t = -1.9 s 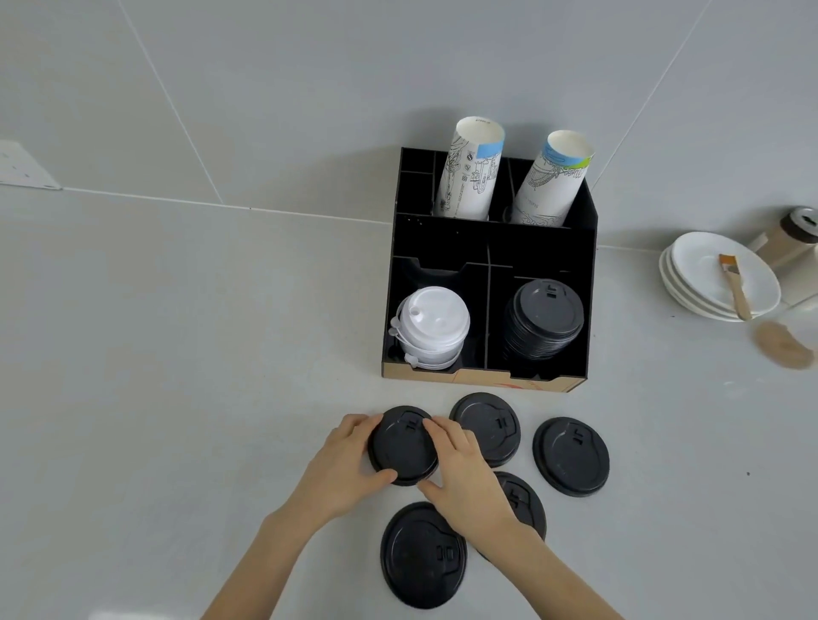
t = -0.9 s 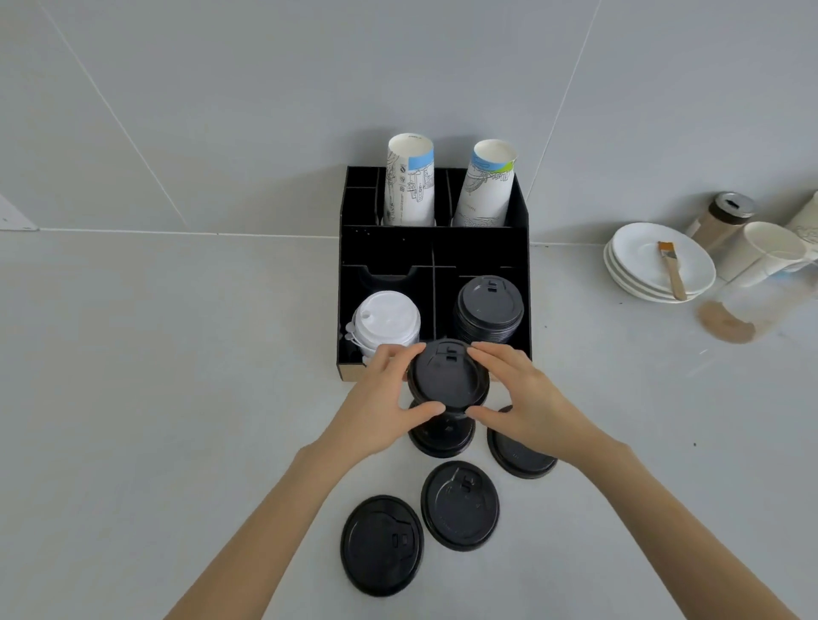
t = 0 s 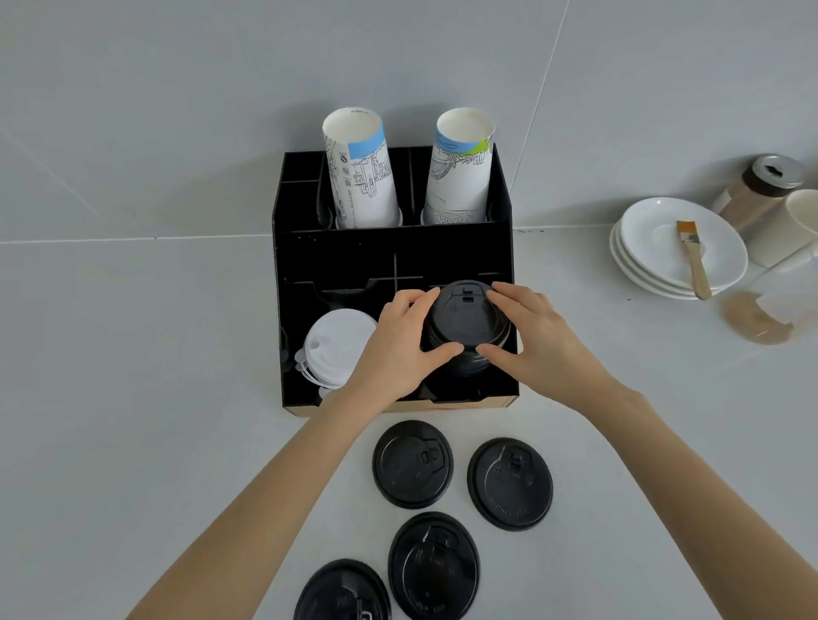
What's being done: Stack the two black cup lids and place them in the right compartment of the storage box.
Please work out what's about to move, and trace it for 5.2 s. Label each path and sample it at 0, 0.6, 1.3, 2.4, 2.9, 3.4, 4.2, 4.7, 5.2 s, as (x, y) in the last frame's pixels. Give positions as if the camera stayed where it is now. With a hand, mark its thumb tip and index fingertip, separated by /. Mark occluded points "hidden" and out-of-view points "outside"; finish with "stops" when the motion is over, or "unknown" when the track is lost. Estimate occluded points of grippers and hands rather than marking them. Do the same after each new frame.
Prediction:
black cup lid: (413, 463) (413, 463) (413, 463) (390, 474) (410, 449) (450, 373) (469, 313) stops
left hand: (460, 340)/(437, 278) (443, 346)/(423, 288) (396, 465)/(398, 412) (383, 502)/(375, 428) (411, 477)/(387, 400) (442, 402)/(420, 330) (461, 338)/(437, 282) (454, 351)/(432, 289) (490, 462)/(480, 396)
right hand: (479, 340)/(486, 281) (479, 352)/(485, 295) (438, 486)/(444, 438) (400, 500)/(410, 430) (425, 476)/(436, 401) (479, 402)/(481, 334) (492, 336)/(491, 284) (497, 348)/(501, 297) (529, 464)/(537, 401)

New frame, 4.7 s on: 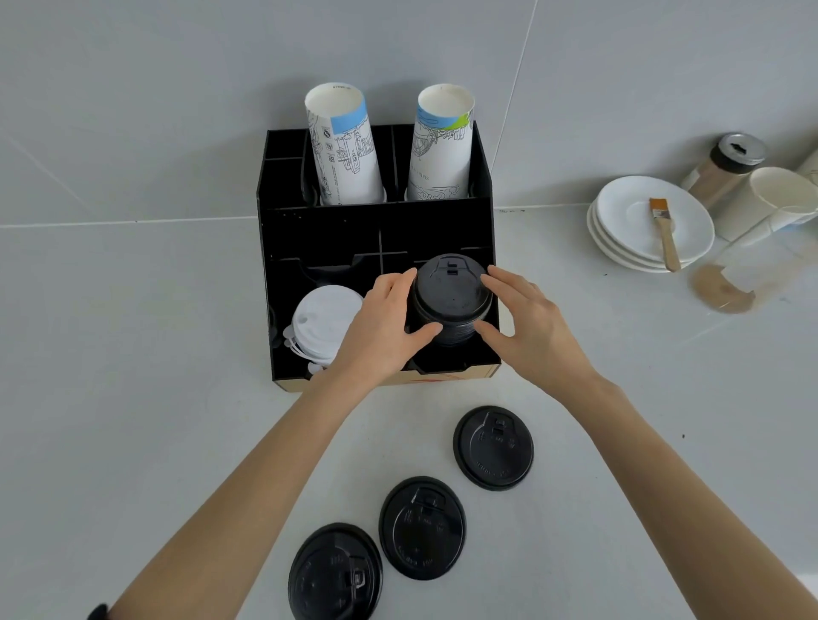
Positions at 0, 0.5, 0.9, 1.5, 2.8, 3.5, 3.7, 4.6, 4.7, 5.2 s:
black cup lid: (493, 447) (493, 447) (496, 450) (477, 435) (451, 283) stops
left hand: (439, 321)/(416, 262) (474, 424)/(464, 364) (481, 468)/(474, 404) (468, 457)/(458, 387) (440, 303)/(420, 249) (429, 321)/(410, 265) (418, 352)/(397, 294) (408, 546)/(402, 465) (406, 553)/(403, 471) (408, 545)/(402, 460)
right hand: (480, 317)/(483, 268) (511, 425)/(518, 367) (509, 478)/(522, 412) (497, 461)/(503, 396) (471, 309)/(475, 260) (474, 319)/(482, 263) (475, 347)/(479, 288) (437, 570)/(445, 488) (437, 570)/(443, 490) (438, 545)/(444, 476)

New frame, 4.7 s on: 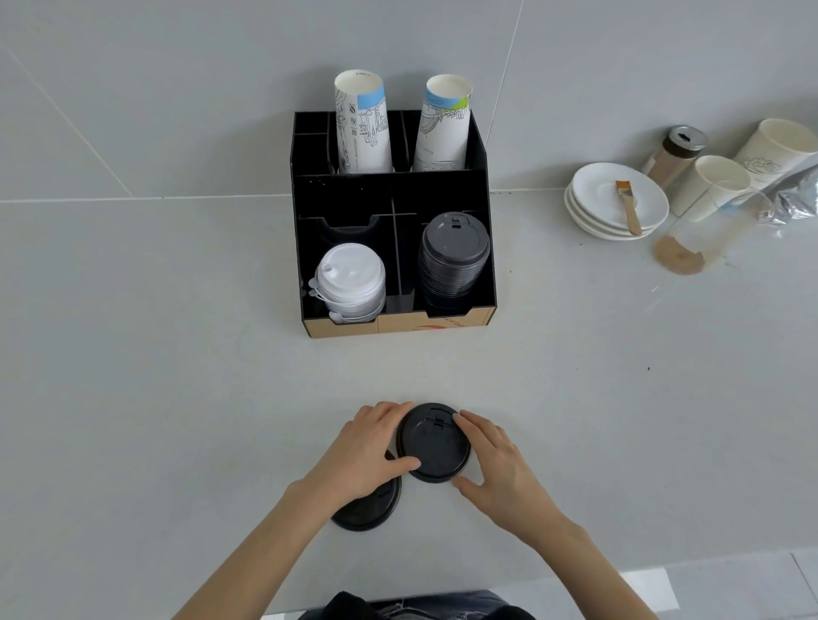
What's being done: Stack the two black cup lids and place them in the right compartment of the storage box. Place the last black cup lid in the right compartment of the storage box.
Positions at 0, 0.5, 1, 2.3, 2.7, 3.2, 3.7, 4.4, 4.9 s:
black cup lid: (433, 442) (433, 428) (440, 352) (457, 235) stops
black cup lid: (368, 502) (368, 502) (368, 502) (368, 502) (368, 502) (368, 502) (368, 502) (368, 502) (365, 480)
left hand: (423, 453)/(417, 393) (424, 444)/(417, 381) (436, 374)/(420, 313) (452, 252)/(429, 208) (450, 256)/(430, 212) (444, 261)/(424, 211) (395, 321)/(378, 273) (355, 457)/(350, 408) (343, 468)/(343, 431)
right hand: (449, 467)/(452, 405) (450, 445)/(453, 391) (457, 377)/(460, 323) (468, 253)/(473, 211) (467, 256)/(472, 213) (465, 261)/(473, 214) (437, 307)/(444, 251) (390, 483)/(390, 420) (385, 493)/(390, 449)

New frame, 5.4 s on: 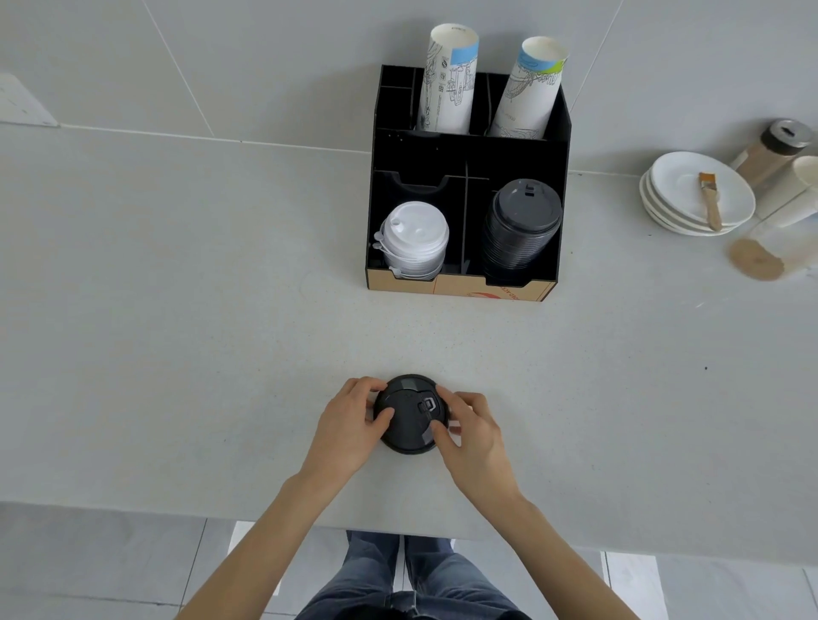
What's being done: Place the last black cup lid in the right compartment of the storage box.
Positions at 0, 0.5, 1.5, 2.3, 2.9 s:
black cup lid: (412, 413) (445, 373) (519, 282) (533, 200) (528, 208)
left hand: (389, 401)/(386, 376) (439, 396)/(421, 332) (521, 309)/(499, 241) (536, 229)/(502, 179) (529, 227)/(498, 189)
right hand: (434, 418)/(434, 380) (477, 368)/(472, 339) (547, 262)/(542, 239) (557, 195)/(553, 167) (553, 201)/(547, 178)

